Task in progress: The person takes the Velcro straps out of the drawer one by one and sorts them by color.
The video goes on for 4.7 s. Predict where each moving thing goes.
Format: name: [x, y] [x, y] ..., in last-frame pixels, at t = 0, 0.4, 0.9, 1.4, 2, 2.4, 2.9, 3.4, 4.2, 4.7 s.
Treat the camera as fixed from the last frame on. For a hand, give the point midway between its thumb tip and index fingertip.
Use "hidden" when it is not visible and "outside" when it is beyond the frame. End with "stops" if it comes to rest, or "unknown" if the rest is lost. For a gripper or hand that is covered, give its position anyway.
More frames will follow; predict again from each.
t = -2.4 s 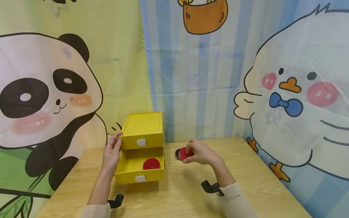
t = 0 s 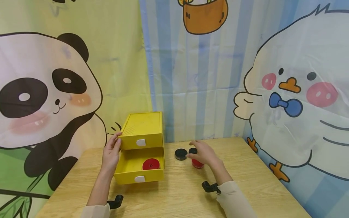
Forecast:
red Velcro roll: [151, 164] [151, 164] [151, 164] [151, 164] [151, 164] [150, 165] [149, 165] [147, 164] [153, 153] [164, 151]
right hand: [186, 151] [173, 149] [164, 152] [155, 158] [150, 164] [151, 169] [151, 169] [149, 169] [151, 158] [162, 156]

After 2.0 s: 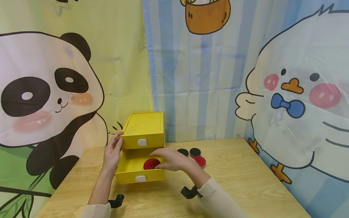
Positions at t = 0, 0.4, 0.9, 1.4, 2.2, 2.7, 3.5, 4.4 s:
red Velcro roll: [152, 164] [151, 165] [150, 165] [148, 164] [154, 153] [165, 151] [177, 152] [182, 165]
right hand: [151, 164] [152, 169] [152, 169] [150, 169] [152, 158] [163, 156] [175, 157] [181, 171]

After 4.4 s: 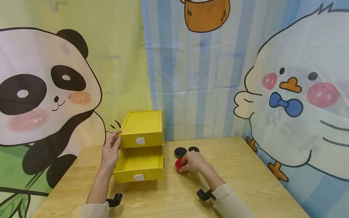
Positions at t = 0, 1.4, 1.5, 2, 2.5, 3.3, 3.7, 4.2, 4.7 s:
right hand: [180, 170] [169, 151] [167, 150] [156, 157] [150, 162] [139, 180] [139, 179] [138, 175] [140, 168]

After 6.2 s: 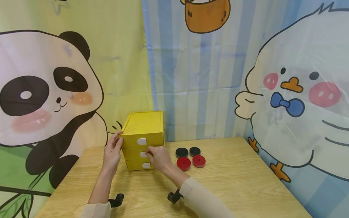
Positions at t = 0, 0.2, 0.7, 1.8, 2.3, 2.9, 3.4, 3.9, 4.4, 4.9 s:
yellow drawer with white handle: [144, 165] [144, 165] [144, 165] [144, 165] [144, 167] [143, 172] [143, 175] [142, 177] stops
right hand: [144, 154] [144, 153] [145, 156] [145, 165] [146, 169] [145, 175] [145, 180] [147, 185] [141, 169] [146, 175]

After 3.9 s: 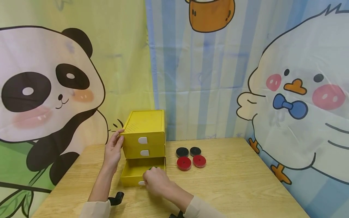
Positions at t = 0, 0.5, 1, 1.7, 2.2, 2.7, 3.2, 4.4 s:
small green Velcro roll: hidden hidden [150, 169] [151, 167] [159, 162] [179, 161] [195, 161] [203, 170]
right hand: [147, 184] [142, 168] [147, 174] [148, 172] [157, 166] [176, 164] [194, 167] [203, 174]

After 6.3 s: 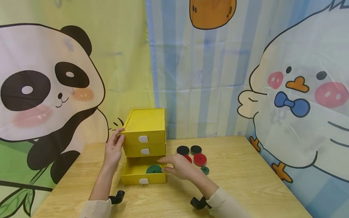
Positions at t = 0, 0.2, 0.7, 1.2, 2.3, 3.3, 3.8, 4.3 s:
large green Velcro roll: [154, 170] [154, 170] [153, 170] [153, 170] [148, 169] [158, 159] [170, 161] [179, 161]
right hand: [159, 167] [155, 170] [153, 171] [151, 172] [147, 172] [156, 164] [169, 166] [178, 166]

